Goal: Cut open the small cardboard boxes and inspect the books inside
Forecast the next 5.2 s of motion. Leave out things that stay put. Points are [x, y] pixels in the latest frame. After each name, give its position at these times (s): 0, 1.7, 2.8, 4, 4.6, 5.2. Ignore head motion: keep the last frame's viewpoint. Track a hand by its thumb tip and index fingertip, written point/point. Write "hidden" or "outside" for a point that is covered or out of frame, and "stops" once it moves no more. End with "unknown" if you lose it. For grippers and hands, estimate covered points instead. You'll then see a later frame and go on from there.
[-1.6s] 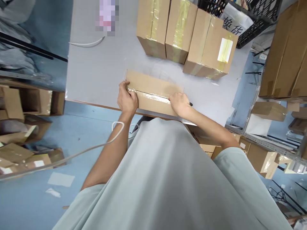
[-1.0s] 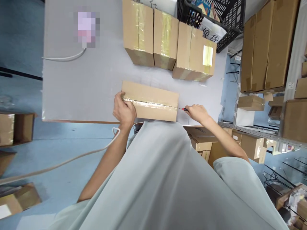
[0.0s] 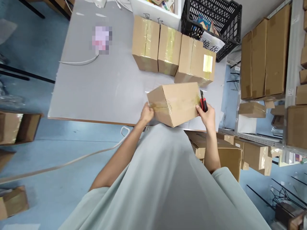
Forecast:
small taped cardboard box: [175, 104] [178, 104] [180, 105] [180, 105] [179, 105] [166, 107]
red and black utility knife: hidden hidden [167, 121] [168, 121] [197, 115] [190, 117]
left hand: [153, 108]/[152, 103] [161, 97]/[161, 92] [162, 98]/[159, 93] [164, 98]/[160, 94] [163, 96]/[160, 92] [160, 90]/[158, 87]

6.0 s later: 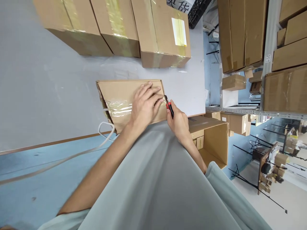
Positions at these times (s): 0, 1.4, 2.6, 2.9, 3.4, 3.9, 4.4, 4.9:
small taped cardboard box: [130, 103] [135, 108] [142, 111] [130, 111] [101, 111] [126, 99] [123, 106] [122, 92]
red and black utility knife: [170, 107] [170, 113] [186, 103] [179, 101] [175, 109] stops
left hand: [164, 100]/[166, 99] [161, 101]/[163, 100] [149, 100]/[151, 96] [109, 103]/[83, 91] [31, 109]/[41, 108] [84, 93]/[94, 99] [128, 120]/[123, 112] [108, 120]/[122, 118]
right hand: [170, 111]/[170, 101] [171, 120]/[171, 107] [182, 104]/[183, 95] [178, 105]/[181, 101] [151, 97]/[150, 104] unknown

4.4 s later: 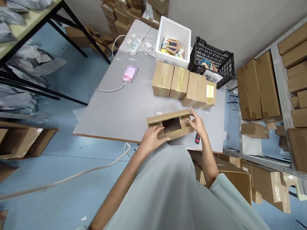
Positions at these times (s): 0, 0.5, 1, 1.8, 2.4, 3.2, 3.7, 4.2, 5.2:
small taped cardboard box: [171, 125] [172, 117] [171, 121] [176, 121] [174, 122] stops
green and white illustrated book: hidden hidden hidden hidden hidden hidden [180, 121] [182, 116] [213, 115]
left hand: [166, 135]/[165, 130] [156, 132]/[163, 133] [173, 137]/[172, 135] [186, 127]/[189, 119] [180, 128]/[184, 125] [185, 130]/[185, 129] [179, 131]/[181, 129] [184, 127]/[184, 126] [177, 125]/[174, 130]
right hand: [187, 119]/[189, 109] [194, 103]/[195, 103] [177, 125]/[177, 114] [192, 132]/[194, 125] [196, 126]/[192, 123] [179, 119]/[181, 117] [186, 123]/[185, 124] [191, 125]/[187, 123] [227, 132]/[220, 132]

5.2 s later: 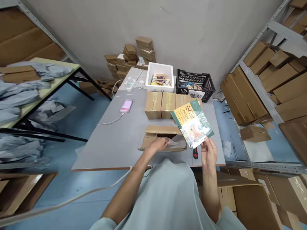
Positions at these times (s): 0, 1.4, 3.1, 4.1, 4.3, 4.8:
green and white illustrated book: [192, 124] [150, 118] [88, 116] [2, 137] [21, 133] [61, 118]
left hand: [169, 142]/[166, 147] [140, 129]/[139, 123] [54, 124]/[86, 122] unknown
right hand: [206, 137]/[204, 138] [155, 134]/[155, 129] [83, 140]/[104, 141] [1, 177]/outside [9, 164]/[16, 150] [72, 135]/[88, 135]

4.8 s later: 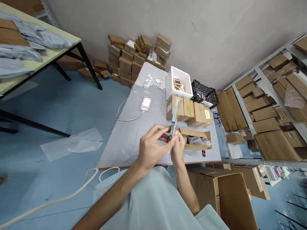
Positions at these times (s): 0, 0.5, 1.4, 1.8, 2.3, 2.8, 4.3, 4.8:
green and white illustrated book: [175, 119] [188, 126] [167, 134] [166, 129] [160, 126] [176, 129] [207, 91] [199, 84]
left hand: [176, 136]/[173, 131] [187, 139]/[187, 132] [156, 126]/[157, 126] [154, 124]/[156, 126] [162, 126]/[164, 124] [179, 143]/[184, 134] [204, 97]/[199, 91] [194, 89]/[184, 79]
right hand: [176, 132]/[169, 132] [179, 135]/[169, 134] [176, 131]/[175, 128] [179, 128]/[171, 131] [174, 128]/[164, 132] [170, 138]/[165, 134] [213, 101]/[209, 95] [204, 97]/[201, 94]

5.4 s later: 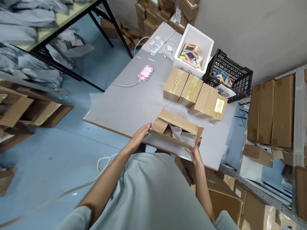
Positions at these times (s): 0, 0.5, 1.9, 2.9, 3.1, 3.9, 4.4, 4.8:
small taped cardboard box: [176, 130] [125, 132] hidden outside outside hidden hidden hidden
left hand: [150, 124]/[153, 123] [95, 131]/[108, 125] unknown
right hand: [192, 142]/[190, 139] [156, 141]/[158, 135] outside outside unknown

